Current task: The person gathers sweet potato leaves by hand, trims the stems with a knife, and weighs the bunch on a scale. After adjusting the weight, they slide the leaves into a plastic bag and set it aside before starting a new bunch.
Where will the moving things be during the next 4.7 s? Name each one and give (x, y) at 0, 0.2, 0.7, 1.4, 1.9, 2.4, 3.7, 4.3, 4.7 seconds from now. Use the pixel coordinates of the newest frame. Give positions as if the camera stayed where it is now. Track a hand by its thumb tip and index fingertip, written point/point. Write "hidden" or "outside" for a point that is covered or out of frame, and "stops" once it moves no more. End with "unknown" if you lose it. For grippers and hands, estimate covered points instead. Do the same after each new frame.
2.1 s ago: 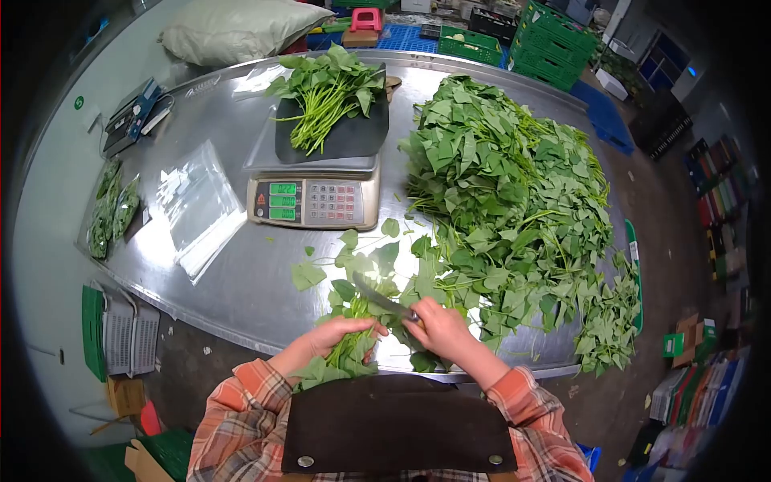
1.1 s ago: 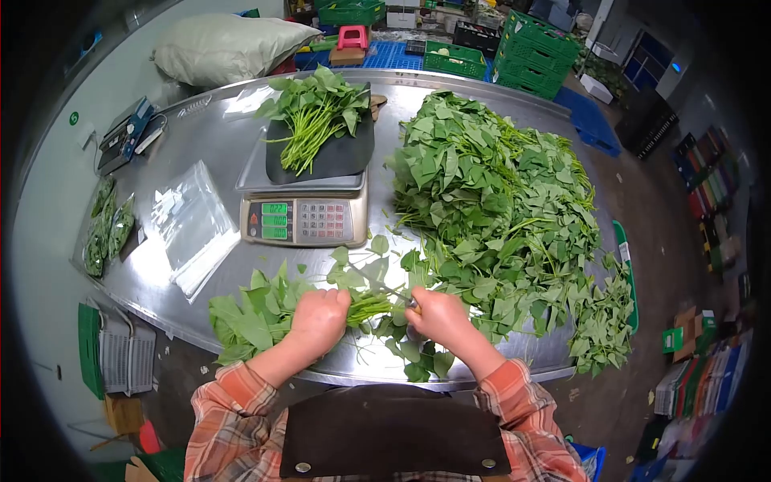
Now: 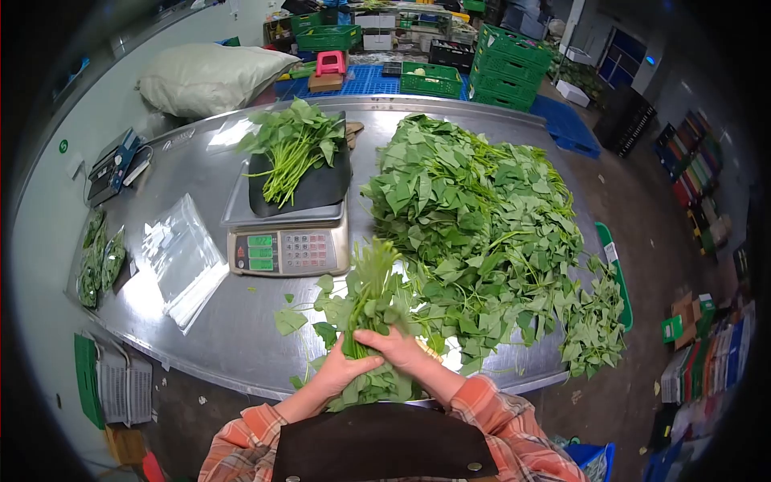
bunch of sweet potato leaves: (371, 325) (358, 324) (324, 320) (323, 318) (334, 321) (341, 327) (337, 328) (330, 325) (308, 308)
left hand: (374, 361)/(367, 334) (355, 354)/(347, 334) (318, 335)/(297, 293) (304, 327)/(298, 290) (309, 325)/(331, 297) (328, 326)/(350, 303) (312, 333)/(311, 300) (309, 326)/(305, 294) (295, 322)/(293, 287)
right hand: (360, 335)/(354, 321) (382, 344)/(379, 326) (467, 281)/(466, 284) (480, 263)/(472, 266) (448, 269)/(445, 276) (400, 284)/(399, 278) (395, 314)/(394, 299) (387, 339)/(380, 315) (452, 305)/(452, 314)

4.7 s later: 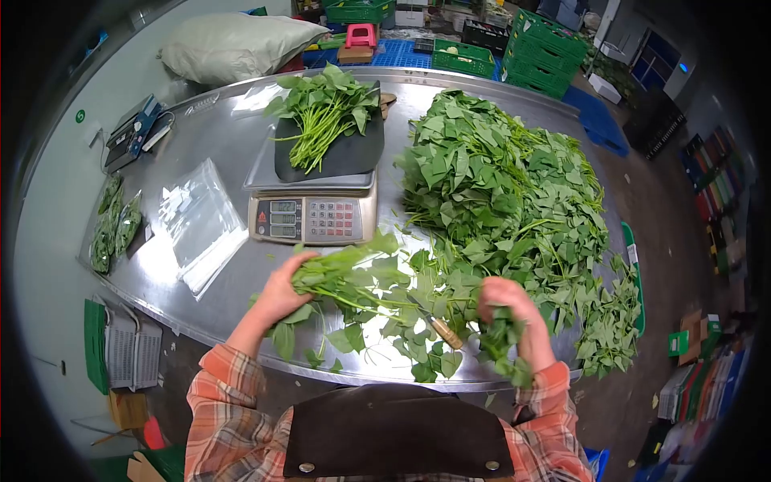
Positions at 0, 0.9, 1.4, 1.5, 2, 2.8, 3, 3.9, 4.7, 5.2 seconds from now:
bunch of sweet potato leaves: (331, 280) (327, 267) (351, 305) (352, 305) (360, 316) (355, 319) (354, 315) (330, 300) (348, 315) (358, 369)
left hand: (316, 293)/(318, 257) (327, 281)/(320, 247) (354, 319)/(365, 304) (356, 322)/(364, 307) (360, 332)/(371, 315) (351, 342)/(364, 304) (346, 333)/(360, 292) (323, 305)/(341, 295) (350, 321)/(371, 309) (347, 379)/(371, 363)
right hand: (485, 288)/(483, 298) (456, 332)/(461, 325) (397, 301)/(401, 292) (410, 296)/(411, 290) (436, 258)/(442, 239) (444, 297)/(431, 290) (527, 253)/(525, 250) (472, 273)/(477, 261) (451, 251)/(444, 249) (421, 302)/(402, 320)

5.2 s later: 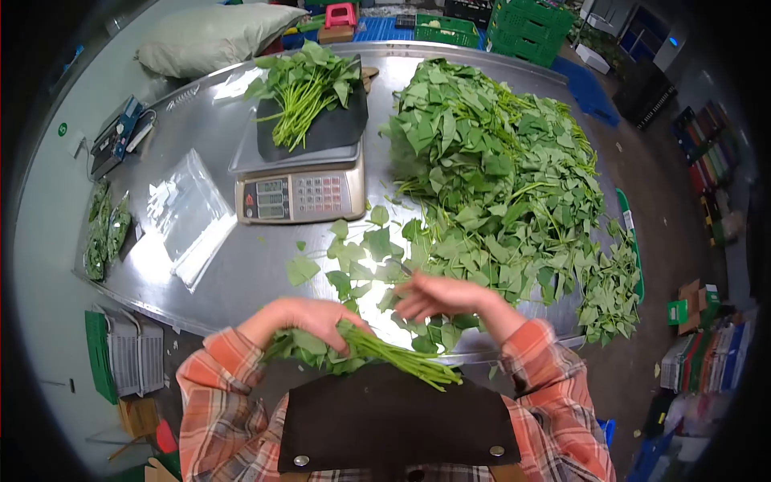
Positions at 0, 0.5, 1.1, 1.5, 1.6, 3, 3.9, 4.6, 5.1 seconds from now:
bunch of sweet potato leaves: (355, 346) (373, 279) (340, 267) (335, 275) (337, 266) (360, 270) (362, 273) (235, 21) (302, 87)
left hand: (345, 357)/(369, 338) (342, 263)/(354, 211) (372, 289)/(387, 291) (371, 324)/(380, 316) (376, 321)/(379, 314) (366, 306)/(377, 322) (382, 333)/(384, 334) (254, 58)/(245, 67) (296, 98)/(276, 99)
right hand: (415, 270)/(398, 292) (416, 325)/(415, 326) (365, 332)/(374, 300) (377, 319)/(379, 310) (374, 313)/(382, 301) (388, 308)/(386, 308) (384, 322)/(383, 323) (394, 333)/(391, 336) (397, 327)/(394, 324)

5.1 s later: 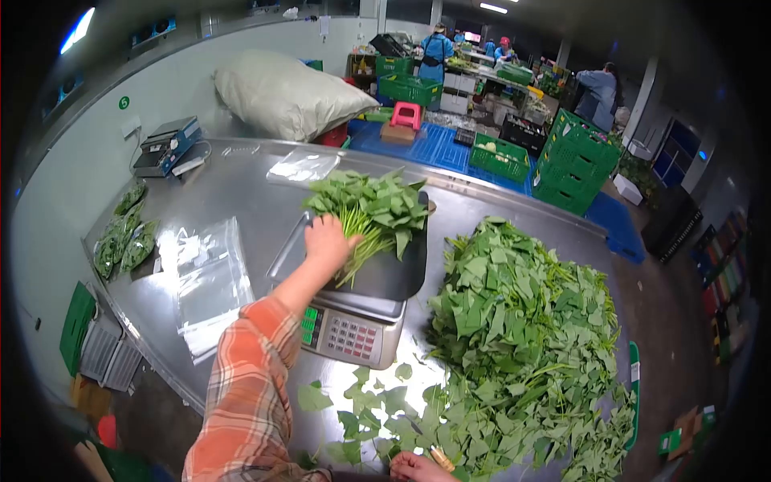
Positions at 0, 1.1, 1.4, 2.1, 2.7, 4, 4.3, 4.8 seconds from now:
bunch of sweet potato leaves: (361, 214) (360, 221) (360, 221) (310, 363) (314, 409) (296, 408) (283, 409) (298, 410)
black plastic sheet: (376, 255) (376, 255) (365, 250) (292, 382) (290, 399) (280, 415) (278, 405) (281, 422)
left hand: (356, 238)/(335, 229) (257, 319)/(259, 313) (303, 231)/(297, 230) (269, 327)/(276, 320) (268, 413)/(279, 393) (263, 429)/(268, 418) (244, 442)/(247, 432) (256, 425)/(263, 417)
right hand: (393, 471)/(390, 466) (411, 388)/(406, 376) (418, 278)/(402, 267) (262, 420)/(255, 408) (294, 435)/(287, 392) (304, 452)/(289, 444) (295, 447)/(279, 439) (285, 377)/(302, 383)

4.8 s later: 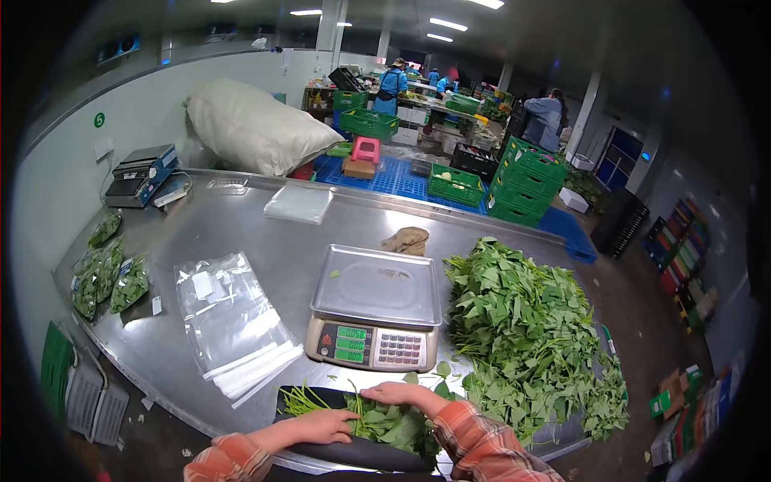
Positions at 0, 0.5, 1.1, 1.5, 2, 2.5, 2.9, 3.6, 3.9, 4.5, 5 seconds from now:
bunch of sweet potato leaves: (373, 422) (356, 446) (287, 422) (279, 422) (285, 427) (302, 415) (298, 413) hidden hidden hidden (338, 425)
black plastic sheet: (355, 440) (356, 441) (348, 448) (339, 446) (333, 442) (343, 437) (344, 441) (315, 393) (324, 395) (333, 419) (322, 393)
clear plastic bag: hidden hidden hidden hidden (220, 315) (218, 307) (214, 301) (192, 354) (200, 364) (220, 385) (272, 330)
left hand: (350, 445)/(349, 436) (350, 464)/(350, 456) (329, 449)/(319, 433) (323, 432)/(319, 425) (256, 371)/(255, 369) (239, 354)/(236, 355) (196, 297)/(195, 289) (191, 363)/(193, 356) (227, 389)/(229, 386) (265, 398)/(266, 397) (274, 418)/(277, 408)
right hand: (361, 393)/(367, 397) (374, 439)/(374, 437) (368, 455)/(373, 440) (342, 455)/(353, 435) (339, 456)/(355, 432) (344, 451)/(365, 433) (341, 448)/(361, 431) (299, 388)/(315, 374) (308, 391)/(324, 376) (327, 430)/(320, 392) (309, 371)/(317, 361)

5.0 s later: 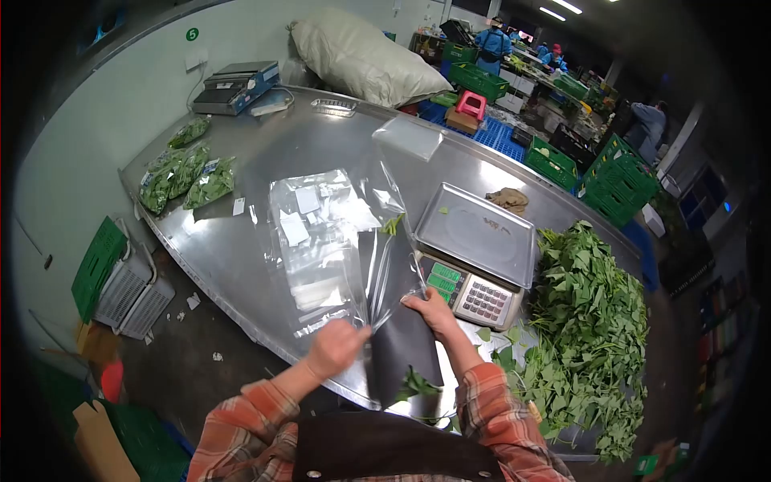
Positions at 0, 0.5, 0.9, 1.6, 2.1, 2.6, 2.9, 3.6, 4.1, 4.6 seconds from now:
bunch of sweet potato leaves: (407, 361) (361, 354) (407, 339) (472, 312) (428, 337) (434, 336) (439, 374) (367, 346) (342, 361) (351, 366)
black plastic sheet: (398, 325) (356, 344) (395, 352) (426, 340) (570, 189) (518, 236) stops
clear plastic bag: (388, 247) (356, 329) (412, 329) (477, 344) (438, 329) (443, 332) (456, 372) (369, 362) (335, 381) (345, 387)
left hand: (358, 340)/(367, 329) (322, 382)/(323, 371) (338, 284)/(350, 256) (389, 384)/(377, 284) (413, 345)/(407, 295) (409, 334)/(409, 311) (381, 354)/(381, 354) (277, 393)/(280, 392) (302, 424)/(308, 426) (279, 435)/(288, 436)
right hand: (405, 298)/(411, 290) (396, 384)/(397, 383) (477, 304)/(469, 325) (487, 351)/(495, 344) (683, 157)/(681, 144) (479, 317)/(468, 283) (483, 350)/(487, 332) (428, 390)/(433, 385) (390, 441)/(388, 448) (426, 439)/(430, 445)

